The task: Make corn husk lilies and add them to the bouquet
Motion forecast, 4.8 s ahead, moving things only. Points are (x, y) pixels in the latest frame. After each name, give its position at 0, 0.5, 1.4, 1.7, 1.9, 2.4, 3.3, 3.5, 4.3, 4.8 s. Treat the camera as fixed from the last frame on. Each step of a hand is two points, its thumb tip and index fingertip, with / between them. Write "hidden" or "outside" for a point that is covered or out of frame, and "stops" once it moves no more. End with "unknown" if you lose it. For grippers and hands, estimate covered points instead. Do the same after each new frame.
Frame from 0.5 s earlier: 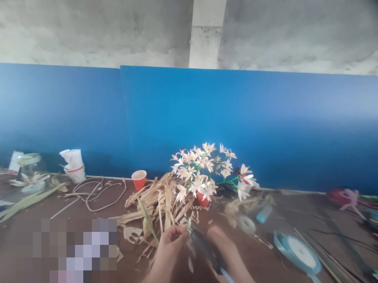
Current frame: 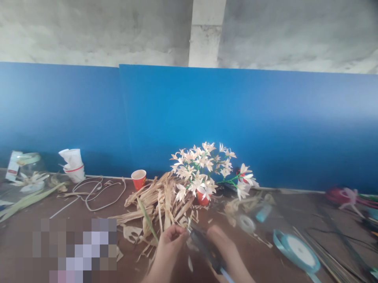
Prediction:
black hot glue gun: (205, 248) (205, 248) (205, 248) (205, 248) (205, 248) (213, 246) (259, 238) stops
partly made corn husk lily: (188, 226) (189, 227) (189, 227) (188, 227) (189, 227) (191, 230) (184, 222) (184, 222) (189, 230) (189, 234)
small corn husk petal: (190, 263) (190, 263) (190, 263) (190, 263) (190, 263) (190, 263) (190, 263) (191, 257) (192, 233) hidden
left hand: (191, 230)/(185, 237) (192, 230)/(185, 237) (192, 232)/(185, 238) (192, 231)/(185, 238) (192, 231)/(185, 238) (193, 234)/(187, 239) (184, 228)/(182, 231) (185, 228)/(183, 231) (188, 233)/(185, 235) (190, 237)/(188, 243)
right hand: (206, 250)/(209, 252) (208, 250)/(210, 252) (208, 250)/(211, 253) (209, 252)/(212, 254) (207, 253)/(212, 254) (214, 247)/(212, 246) (197, 253)/(195, 260) (193, 258)/(191, 262) (197, 239)/(194, 241) (200, 238)/(192, 236)

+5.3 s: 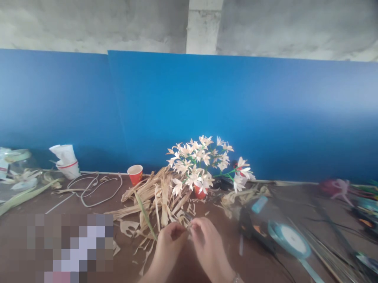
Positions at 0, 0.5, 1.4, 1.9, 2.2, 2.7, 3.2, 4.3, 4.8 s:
partly made corn husk lily: (188, 228) (188, 228) (190, 226) (190, 227) (190, 228) (190, 226) (196, 236) (195, 232) (195, 232)
left hand: (188, 232)/(187, 236) (189, 231)/(187, 237) (190, 229)/(187, 233) (191, 230)/(189, 236) (191, 230)/(188, 236) (192, 230)/(188, 236) (196, 242)/(193, 248) (195, 233)/(191, 241) (195, 235)/(191, 244)
right hand: (197, 228)/(191, 227) (196, 229)/(190, 229) (195, 229)/(195, 233) (197, 232)/(195, 235) (196, 233)/(193, 237) (200, 226)/(196, 224) (198, 233)/(200, 239) (198, 229)/(200, 236) (201, 227)/(201, 234)

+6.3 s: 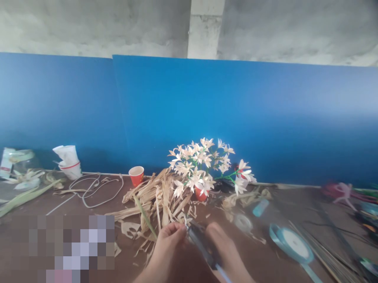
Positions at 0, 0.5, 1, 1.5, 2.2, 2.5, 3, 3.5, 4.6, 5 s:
black hot glue gun: (203, 244) (202, 244) (203, 245) (203, 245) (217, 234) (253, 238) stops
small corn husk petal: hidden hidden hidden hidden (190, 240) (190, 240) (190, 240) hidden (195, 220) (187, 223)
left hand: (187, 226)/(186, 232) (187, 226)/(186, 233) (187, 227)/(185, 233) (187, 227)/(186, 234) (187, 224)/(186, 235) (187, 225)/(186, 232) (185, 223)/(183, 228) (182, 221)/(181, 225) (183, 223)/(182, 227) (185, 225)/(183, 231)
right hand: (209, 248)/(210, 249) (211, 248)/(210, 248) (209, 247)/(210, 248) (210, 247)/(209, 247) (226, 237)/(219, 230) (264, 249)/(255, 237) (243, 236)/(236, 228) (197, 237)/(191, 238) (199, 223)/(193, 216) (195, 225)/(189, 226)

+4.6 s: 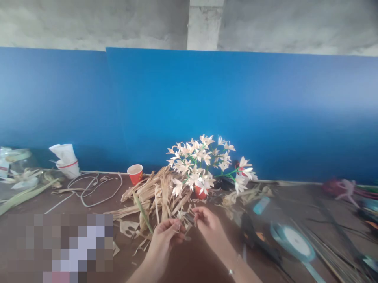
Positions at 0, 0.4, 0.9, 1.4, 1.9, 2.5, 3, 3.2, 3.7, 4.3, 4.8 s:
partly made corn husk lily: (182, 216) (184, 221) (186, 224) (186, 224) (185, 224) (186, 226) (187, 225) (187, 225) (186, 224) (188, 229) (186, 230)
small corn husk petal: (195, 219) (186, 222) (186, 221) (186, 223) (185, 223) (187, 224) (187, 223) (187, 222) (188, 228) (191, 236) (188, 237)
left hand: (182, 222)/(181, 226) (185, 224)/(183, 230) (187, 226)/(185, 235) (189, 228)/(185, 235) (187, 227)/(183, 235) (187, 228)/(184, 236) (188, 228)/(185, 236) (188, 228)/(186, 236) (186, 229)/(186, 236) (191, 233)/(186, 240) (186, 231)/(185, 233)
right hand: (199, 221)/(193, 214) (194, 224)/(189, 224) (195, 224)/(190, 225) (195, 226)/(190, 227) (194, 228)/(188, 227) (194, 227)/(188, 227) (195, 227)/(189, 226) (194, 227)/(189, 226) (195, 225)/(193, 221) (192, 228)/(195, 233) (190, 227)/(193, 234)

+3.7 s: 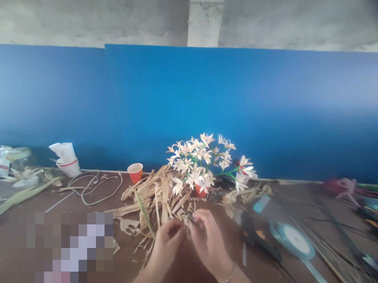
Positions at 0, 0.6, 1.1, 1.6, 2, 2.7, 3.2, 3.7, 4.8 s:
black hot glue gun: (254, 233) (254, 233) (254, 233) (254, 233) (254, 233) (254, 233) (254, 233) (254, 233) (249, 227)
small corn husk petal: (188, 226) (190, 233) (187, 233) (185, 233) hidden hidden hidden hidden hidden
left hand: (186, 227)/(186, 234) (191, 231)/(186, 238) (186, 230)/(185, 231) (187, 231)/(184, 234) (190, 231)/(185, 234) (191, 233)/(186, 237) (191, 233)/(186, 235) (190, 231)/(183, 231) (186, 222)/(184, 230)
right hand: (195, 223)/(193, 219) (192, 226)/(195, 231) (190, 225)/(193, 232) (189, 227)/(192, 234) (191, 223)/(196, 234) (192, 223)/(193, 229) (191, 226)/(195, 233) (192, 227)/(195, 233) (261, 237)/(252, 221)

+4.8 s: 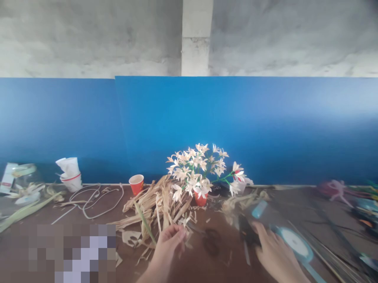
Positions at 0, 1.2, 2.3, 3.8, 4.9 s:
black hot glue gun: (250, 234) (204, 247) stops
right hand: (263, 244)/(253, 227) (206, 254)/(204, 252) (204, 254)/(204, 252) (205, 257)/(203, 250) (207, 255)/(204, 252)

